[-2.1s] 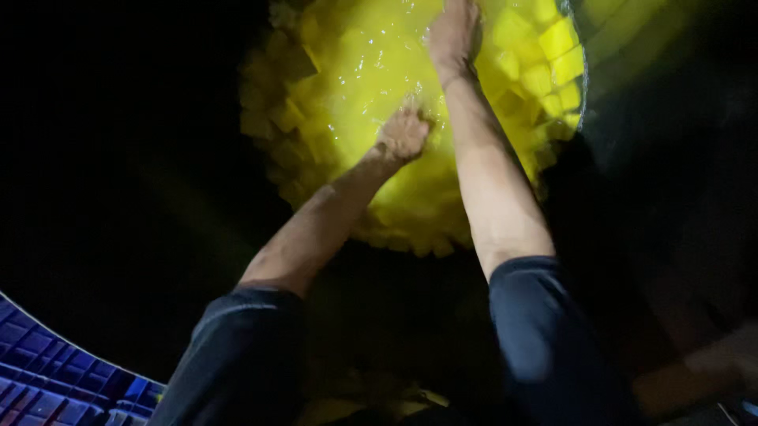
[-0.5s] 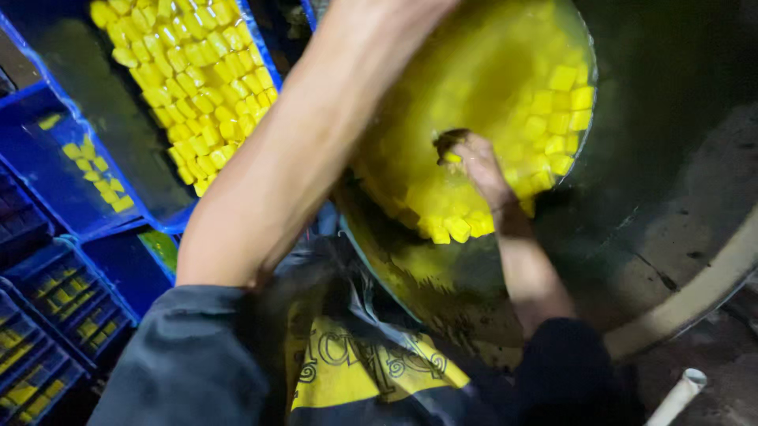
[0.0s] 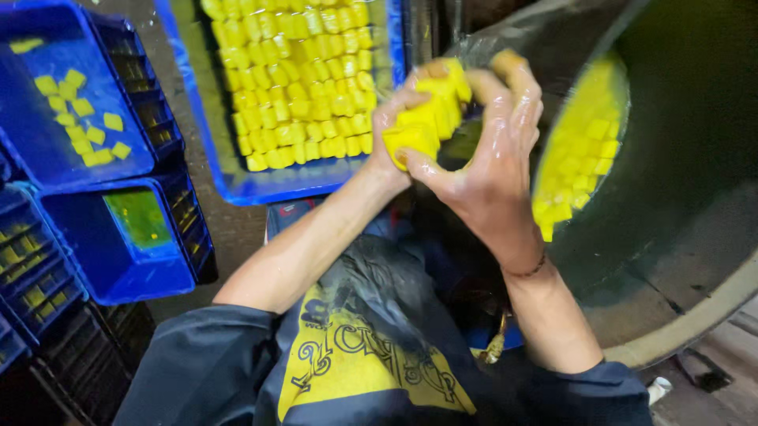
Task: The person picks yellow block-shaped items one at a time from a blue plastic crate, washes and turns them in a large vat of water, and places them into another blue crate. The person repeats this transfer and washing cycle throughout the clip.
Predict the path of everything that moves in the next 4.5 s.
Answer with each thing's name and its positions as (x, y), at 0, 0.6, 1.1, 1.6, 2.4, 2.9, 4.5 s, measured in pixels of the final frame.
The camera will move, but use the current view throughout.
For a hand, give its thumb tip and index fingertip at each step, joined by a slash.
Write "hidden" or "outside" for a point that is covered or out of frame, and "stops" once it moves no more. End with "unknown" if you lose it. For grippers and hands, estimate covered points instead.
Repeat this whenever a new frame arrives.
stack of yellow tofu blocks: (426, 112) (273, 64) hidden hidden hidden hidden hidden
left hand: (417, 89)/(445, 67) (312, 132)/(297, 107) (294, 132)/(263, 105) (587, 210)/(606, 199) (458, 180)/(460, 178) (505, 165)/(511, 157) outside
right hand: (409, 165)/(459, 98) (260, 73)/(284, 56) (306, 84)/(311, 67) (575, 211)/(588, 198) (496, 194)/(494, 193) (552, 140)/(567, 132) (552, 177)/(561, 140)

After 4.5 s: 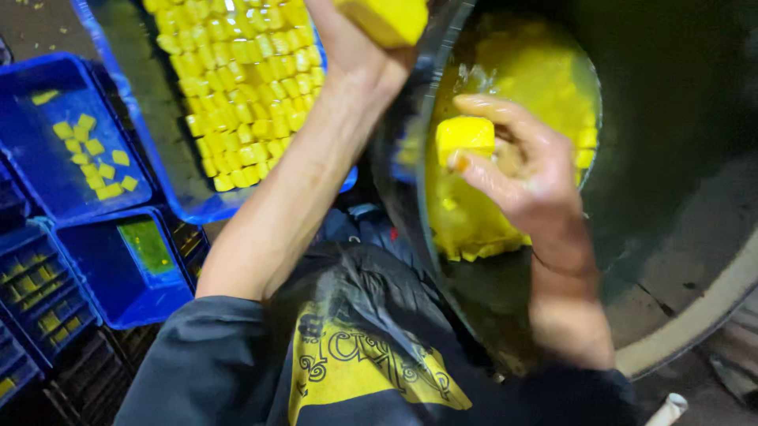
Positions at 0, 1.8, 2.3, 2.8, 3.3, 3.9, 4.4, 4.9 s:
stack of yellow tofu blocks: hidden hidden hidden hidden (512, 93) (511, 133) (472, 94) (394, 18)
right hand: (456, 167)/(461, 126) (516, 209)/(531, 179) (422, 226)/(422, 218) (502, 124)/(513, 126) (512, 84)/(516, 77) (520, 123)/(533, 118) (461, 155)/(463, 157) (476, 158)/(492, 118)

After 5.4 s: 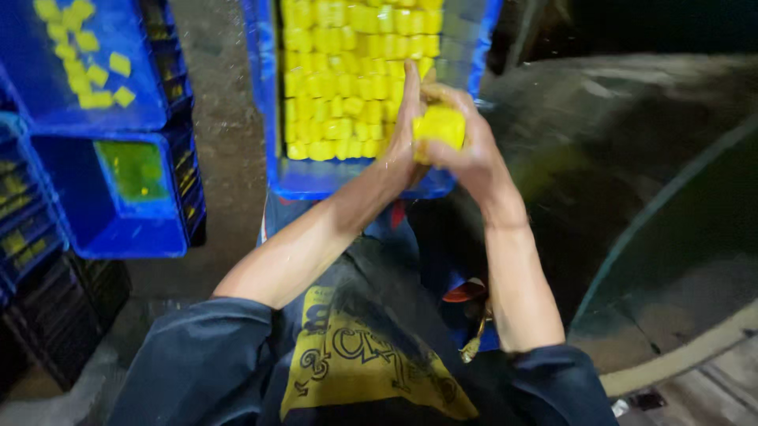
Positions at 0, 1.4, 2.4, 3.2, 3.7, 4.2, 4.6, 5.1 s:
stack of yellow tofu blocks: hidden hidden hidden (557, 178) (556, 143) (554, 69) (423, 161) (387, 45)
left hand: (406, 67)/(451, 73) (566, 218)/(584, 210) (491, 142)/(503, 136) (559, 159)/(562, 157) unknown
right hand: (420, 144)/(426, 88) (567, 236)/(576, 224) (537, 142)/(542, 141) (565, 177)/(577, 172) (494, 189)/(527, 181) (586, 227)/(610, 191) (403, 180)/(441, 101) (364, 44)/(398, 21)

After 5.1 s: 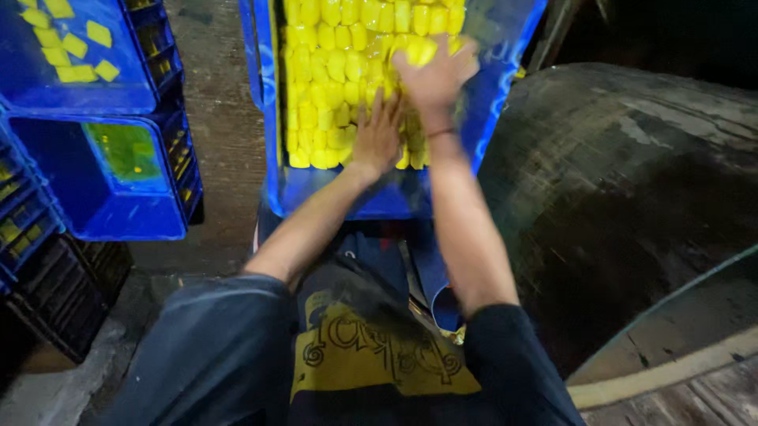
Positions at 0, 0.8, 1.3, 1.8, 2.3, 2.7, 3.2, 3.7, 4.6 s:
stack of yellow tofu blocks: hidden hidden hidden hidden (571, 193) (576, 197) hidden hidden (326, 20)
left hand: (408, 131)/(403, 99) (676, 232)/(653, 221) (457, 178)/(463, 174) (503, 198)/(508, 197) (557, 196)/(568, 181) (580, 177)/(587, 178) unknown
right hand: (397, 49)/(437, 25) (671, 358)/(666, 339) (455, 215)/(456, 207) (547, 203)/(545, 208) (573, 192)/(579, 178) (582, 198)/(592, 192) (519, 183)/(526, 174) (630, 300)/(647, 263) (296, 27)/outside

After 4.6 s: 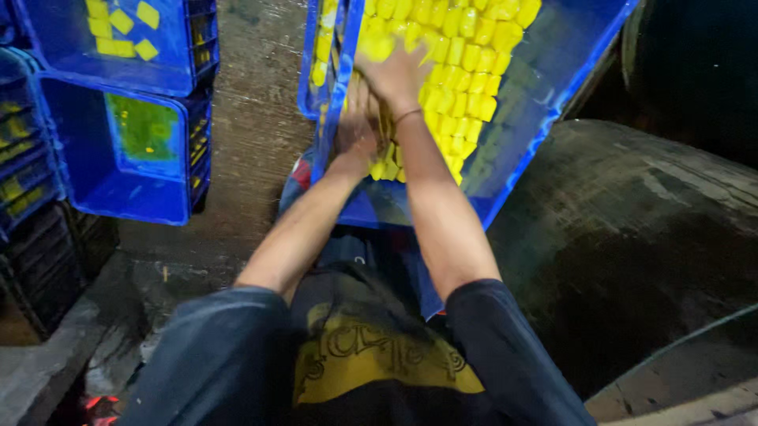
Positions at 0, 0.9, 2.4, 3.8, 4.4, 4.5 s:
stack of yellow tofu blocks: hidden hidden (587, 221) (652, 197) (499, 132) (488, 74)
left hand: (385, 112)/(371, 69) (580, 301)/(612, 289) (567, 203)/(566, 197) (657, 159)/(679, 170) (467, 95)/(486, 96) (460, 109)/(453, 81)
right hand: (358, 46)/(401, 25) (569, 313)/(581, 298) (588, 221)/(589, 215) (646, 362)/(674, 321) (493, 140)/(499, 114) (479, 72)/(493, 59)

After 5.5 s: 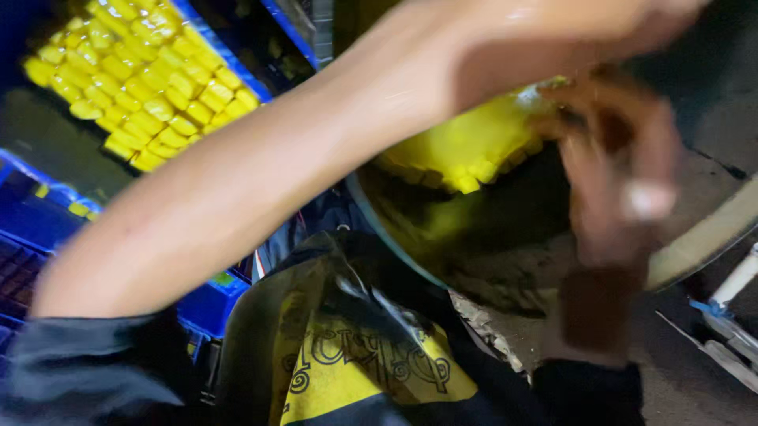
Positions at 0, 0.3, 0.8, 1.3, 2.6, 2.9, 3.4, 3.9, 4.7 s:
stack of yellow tofu blocks: hidden hidden hidden hidden hidden hidden (219, 137) (87, 82) hidden
left hand: (533, 62)/(546, 39) (454, 114)/(459, 109) (414, 138)/(415, 133) (438, 58)/(442, 52) unknown
right hand: (512, 145)/(520, 101) (456, 140)/(464, 120) (453, 119)/(448, 121) outside (429, 71)/(432, 56) (460, 76)/(443, 55) (202, 218)/(102, 107) (66, 114)/(62, 50) (511, 143)/(504, 114)

